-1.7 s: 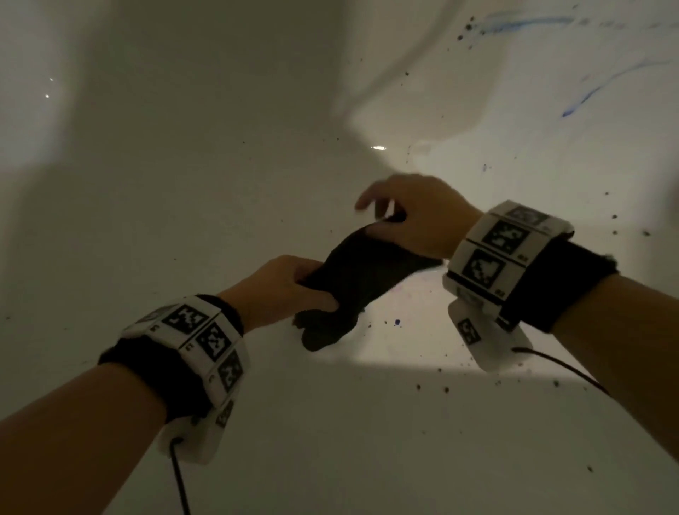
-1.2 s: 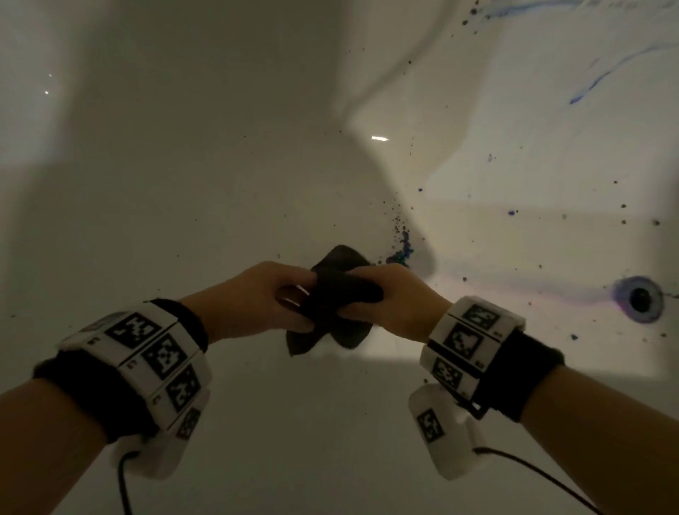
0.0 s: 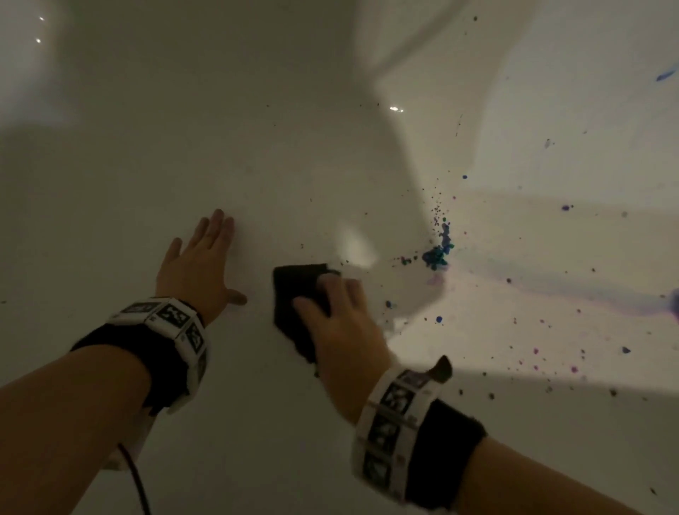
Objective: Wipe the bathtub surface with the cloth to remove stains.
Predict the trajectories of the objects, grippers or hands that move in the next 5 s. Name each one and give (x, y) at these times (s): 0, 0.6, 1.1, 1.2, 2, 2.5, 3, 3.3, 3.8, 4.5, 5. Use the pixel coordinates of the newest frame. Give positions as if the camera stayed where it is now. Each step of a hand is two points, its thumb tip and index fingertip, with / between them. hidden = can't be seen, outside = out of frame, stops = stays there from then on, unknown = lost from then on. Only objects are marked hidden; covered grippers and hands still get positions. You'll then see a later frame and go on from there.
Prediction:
dark cleaning cloth: (299, 303) (413, 251) (304, 213) (374, 198) (380, 148) (527, 96) outside outside outside outside outside
left hand: (252, 295)/(230, 214) (251, 301)/(244, 211) (247, 303)/(229, 208) (248, 302)/(227, 206) (251, 300)/(232, 204) (344, 255)/(340, 171) unknown
right hand: (312, 365)/(308, 314) (407, 274)/(412, 238) (296, 259)/(303, 232) (356, 239)/(370, 192) (364, 184)/(373, 126) (541, 141)/(526, 102) outside outside outside outside outside

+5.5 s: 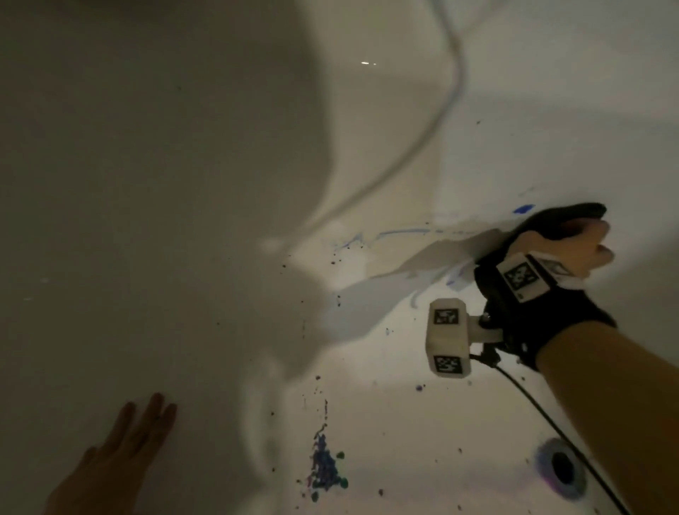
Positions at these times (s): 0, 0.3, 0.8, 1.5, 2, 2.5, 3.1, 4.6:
dark cleaning cloth: (541, 228) (455, 220) (286, 312) (312, 259) (247, 394) (201, 308) (193, 381) (305, 477)
left hand: (192, 484)/(145, 395) (170, 508)/(132, 397) outside/(138, 403) outside/(163, 394) outside/(153, 396) outside/(168, 393) outside/(51, 434) outside/(154, 439)
right hand: (553, 239)/(574, 224) (447, 246)/(454, 219) (300, 323)/(291, 295) (314, 298)/(309, 264) (266, 406)/(237, 378) (208, 316)/(210, 308) (191, 381)/(191, 371) (335, 514)/(307, 475)

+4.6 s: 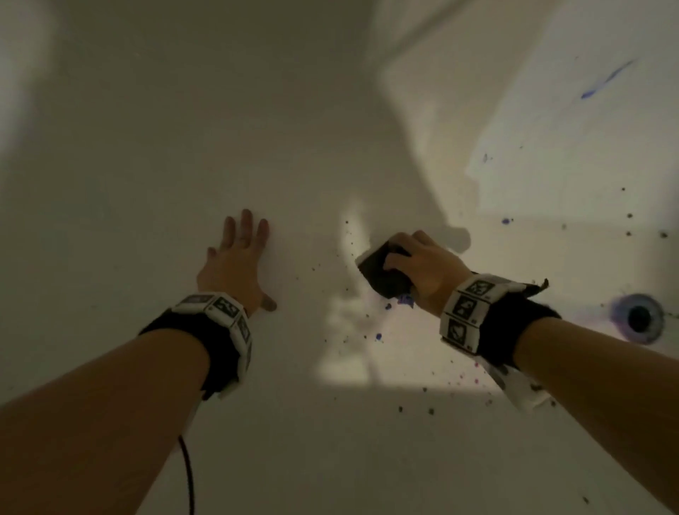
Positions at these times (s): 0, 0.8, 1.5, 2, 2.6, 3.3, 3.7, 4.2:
dark cleaning cloth: (384, 270) (338, 256) (387, 254) (295, 385) (230, 440) outside (421, 333) (425, 419)
left hand: (273, 307)/(261, 217) (261, 314)/(264, 219) (236, 316)/(263, 220) (235, 316)/(262, 220) (238, 314)/(251, 231) (279, 362)/(292, 272) (277, 359)/(292, 273) (356, 333)/(358, 245)
right hand: (408, 299)/(386, 269) (369, 295)/(348, 271) (386, 258)/(397, 222) (315, 435)/(289, 380) (235, 439)/(218, 407) (350, 497)/(322, 469) (420, 344)/(409, 305) (425, 411)/(399, 383)

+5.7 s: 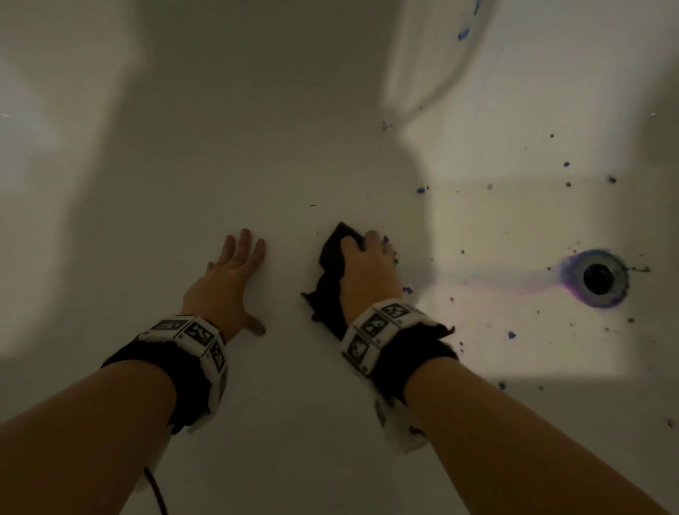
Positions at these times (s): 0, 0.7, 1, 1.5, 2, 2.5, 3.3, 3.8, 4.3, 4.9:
dark cleaning cloth: (332, 281) (346, 431) (468, 290) (457, 419) (434, 469) (337, 456) (333, 227) (380, 279) (542, 279) (524, 445)
left hand: (267, 331)/(255, 234) (266, 332)/(250, 233) (265, 334)/(258, 236) (284, 331)/(255, 238) (284, 331)/(255, 238) (288, 327)/(257, 237) (279, 321)/(258, 236) (279, 323)/(256, 237) (312, 320)/(294, 234) (395, 357)/(394, 274)
right hand: (338, 273)/(338, 241) (366, 470)/(340, 410) (466, 283)/(459, 258) (449, 414)/(419, 375) (427, 453)/(404, 417) (346, 437)/(317, 410) (330, 226)/(329, 192) (390, 277)/(386, 247) (542, 261)/(534, 248) (510, 436)/(481, 403)

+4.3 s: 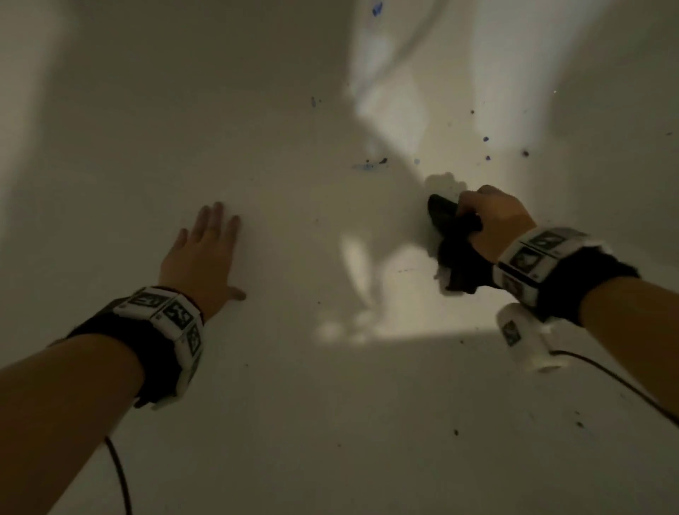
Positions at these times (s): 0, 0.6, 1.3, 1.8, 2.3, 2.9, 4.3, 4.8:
dark cleaning cloth: (458, 244) (442, 390) (377, 313) (403, 305) (472, 259) (257, 124) outside (401, 194)
left hand: (249, 293)/(227, 211) (331, 323)/(329, 246) (337, 321)/(333, 244) (336, 321)/(333, 243) (307, 245)/(275, 163) (304, 245)/(261, 159) (301, 239)/(255, 154) (303, 240)/(255, 153)
right hand: (457, 228)/(452, 216) (429, 383)/(408, 359) (376, 299)/(363, 275) (406, 285)/(402, 273) (482, 252)/(479, 228) (264, 121)/(255, 98) (360, 17)/(340, 12) (408, 210)/(404, 211)

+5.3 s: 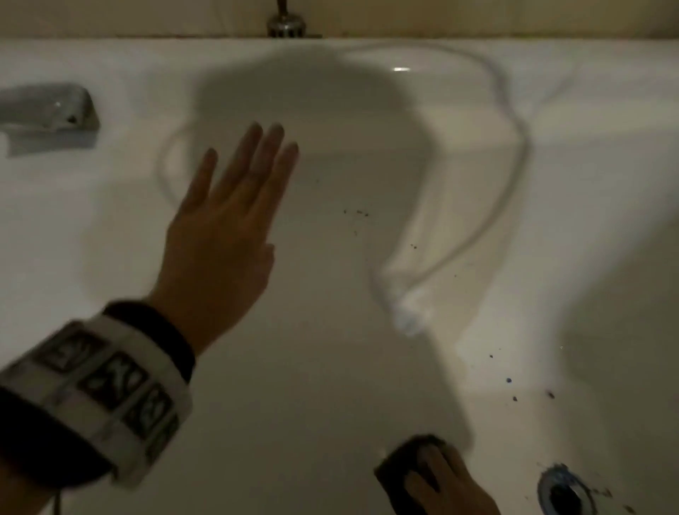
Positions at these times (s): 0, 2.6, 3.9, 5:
dark cleaning cloth: (405, 467) outside (510, 188) (400, 214)
left hand: (263, 245)/(283, 155) (368, 186)/(399, 117) (381, 187)/(404, 126) (365, 178)/(406, 124)
right hand: (399, 468)/(398, 459) outside (506, 223)/(500, 208) (356, 248)/(363, 257)

